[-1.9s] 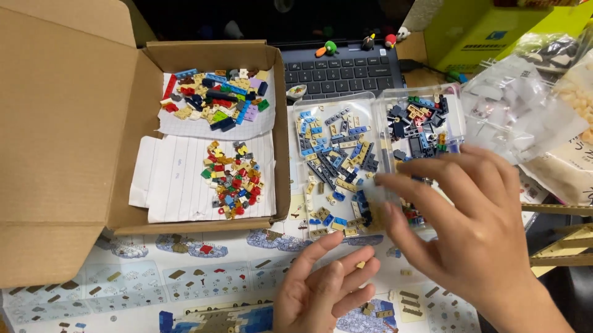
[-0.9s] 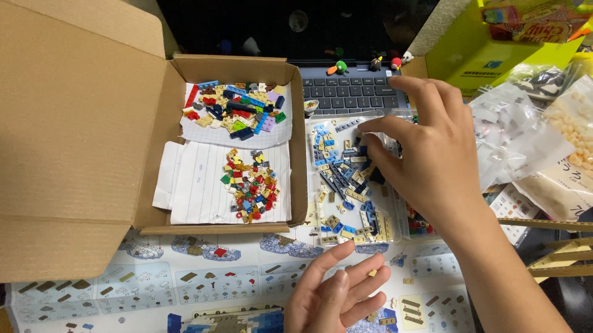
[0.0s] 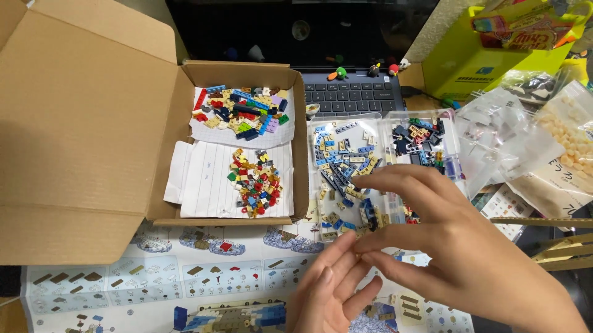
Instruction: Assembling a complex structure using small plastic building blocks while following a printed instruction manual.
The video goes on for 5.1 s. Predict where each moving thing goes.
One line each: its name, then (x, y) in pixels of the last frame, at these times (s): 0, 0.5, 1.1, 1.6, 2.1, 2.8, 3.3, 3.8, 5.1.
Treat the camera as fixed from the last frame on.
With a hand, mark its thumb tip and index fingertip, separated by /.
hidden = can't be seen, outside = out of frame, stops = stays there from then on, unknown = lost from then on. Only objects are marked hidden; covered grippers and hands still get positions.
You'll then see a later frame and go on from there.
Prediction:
small tan plate piece: (359, 254) (368, 256) (371, 258) (372, 259) (371, 258) hidden hidden hidden hidden
left hand: (326, 259)/(347, 236) (327, 262)/(354, 242) (329, 266)/(355, 243) (330, 267)/(357, 240) (327, 269)/(356, 239) outside/(441, 312) outside outside/(391, 330) outside/(389, 331)
right hand: (370, 257)/(354, 246) (345, 136)/(337, 128) (356, 141)/(354, 127) (387, 152)/(385, 145) (361, 146)/(373, 141) (477, 327)/(477, 323) outside (432, 328)/(419, 313) (430, 257)/(423, 243)

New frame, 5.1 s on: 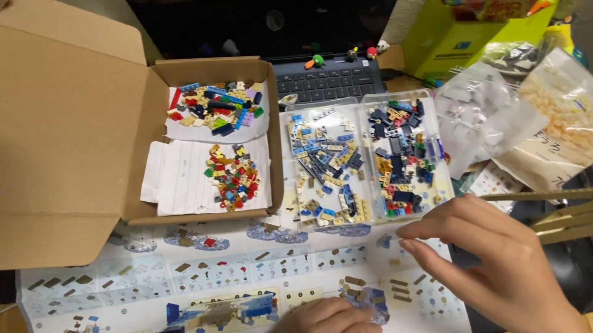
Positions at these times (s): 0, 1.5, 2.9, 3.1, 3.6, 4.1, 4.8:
left hand: outside/(380, 321) outside (352, 324)/(366, 316) (347, 321)/(357, 315) outside (319, 322)/(342, 320) outside
right hand: (409, 247)/(402, 234) (305, 189)/(310, 184) (436, 306)/(423, 277) (418, 280)/(405, 245) (379, 295)/(355, 280) outside/(375, 332) outside

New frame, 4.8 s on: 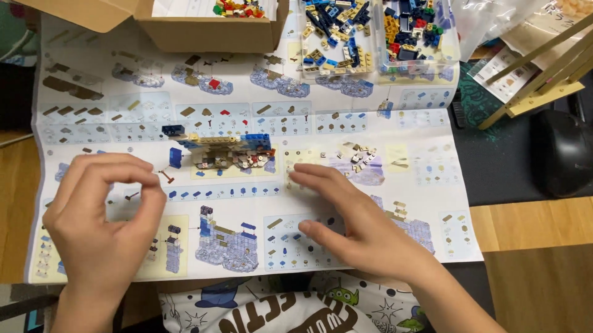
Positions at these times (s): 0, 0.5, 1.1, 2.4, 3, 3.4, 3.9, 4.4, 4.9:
partly built blue, tan and white brick model: (224, 150) (224, 150) (254, 151) (311, 155) (309, 157) (308, 161) (311, 163) stops
left hand: (143, 175)/(151, 180) (194, 158)/(162, 113) (232, 160)/(232, 156) (308, 167)/(316, 153) (306, 168)/(314, 156) (302, 171)/(309, 162) (303, 173)/(311, 163) (309, 172)/(316, 158) (308, 171)/(316, 159)
right hand: (302, 224)/(286, 175) (330, 173)/(331, 124) (368, 143)/(363, 98) (430, 235)/(413, 215) (395, 244)/(395, 212) (396, 217)/(393, 208) (386, 149)/(387, 138) (377, 148)/(384, 144) (374, 152)/(386, 145)

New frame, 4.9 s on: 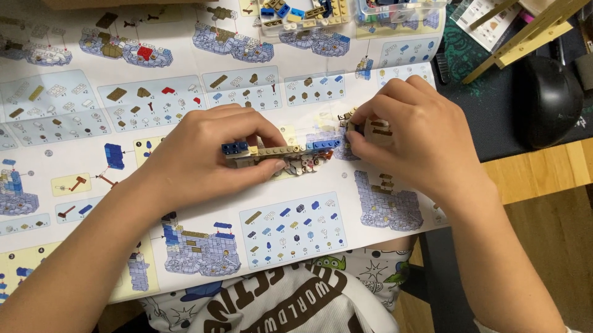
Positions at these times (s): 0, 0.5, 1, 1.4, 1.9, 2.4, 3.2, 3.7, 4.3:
partly built blue, tan and white brick model: (282, 154) (286, 156) (282, 159) (282, 163) (282, 165) (277, 158) (272, 164) (273, 164) (277, 164)
small tan brick: hidden (361, 131) (329, 146) (323, 145) (297, 135) (303, 134) (306, 141) (302, 139) (290, 136)
left hand: (278, 167)/(285, 151) (281, 164)/(283, 151) (288, 170)/(294, 157) (283, 171)/(293, 154) (288, 166)/(294, 151) (285, 158)/(285, 133) (275, 148)/(284, 141) (275, 142)/(277, 146) (276, 146)/(288, 142)
right hand: (351, 132)/(363, 123) (363, 136)/(371, 132) (335, 152)/(335, 140) (328, 154)/(330, 139) (302, 140)/(301, 130) (310, 141)/(313, 132) (311, 147)/(302, 131) (307, 145)/(309, 132) (294, 143)/(289, 130)

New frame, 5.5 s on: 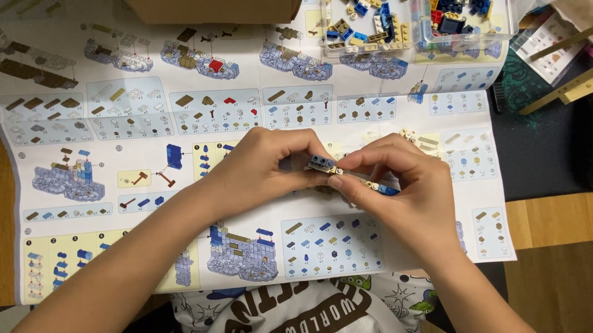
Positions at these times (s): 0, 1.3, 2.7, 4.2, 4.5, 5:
partly built blue, tan and white brick model: (347, 178) (349, 181) (356, 185) (357, 175) stops
left hand: (330, 185)/(328, 175) (327, 184)/(326, 178) (329, 189)/(338, 171) (337, 182)/(346, 155) (338, 183)/(336, 163) (337, 182)/(336, 167)
right hand: (334, 180)/(342, 165) (334, 182)/(340, 170) (350, 169)/(348, 153) (358, 175)/(354, 154) (352, 178)/(354, 163) (350, 176)/(351, 164)

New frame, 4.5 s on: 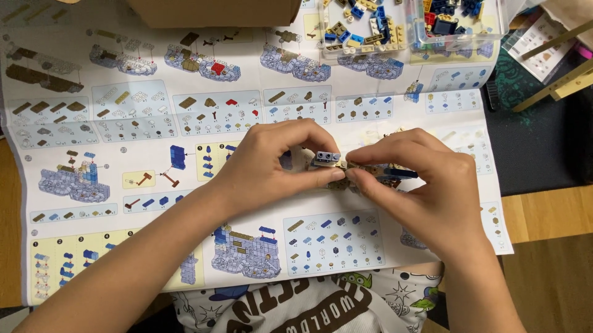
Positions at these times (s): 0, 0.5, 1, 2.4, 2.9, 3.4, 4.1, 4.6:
left hand: (337, 179)/(336, 160) (337, 178)/(335, 163) (332, 177)/(334, 161) (326, 177)/(330, 167) (325, 179)/(328, 162) (324, 179)/(326, 167) (326, 182)/(338, 164) (334, 186)/(338, 169)
right hand: (352, 173)/(353, 158) (349, 171)/(350, 159) (346, 172)/(349, 160) (335, 171)/(341, 166) (337, 174)/(340, 158) (338, 178)/(338, 166) stops

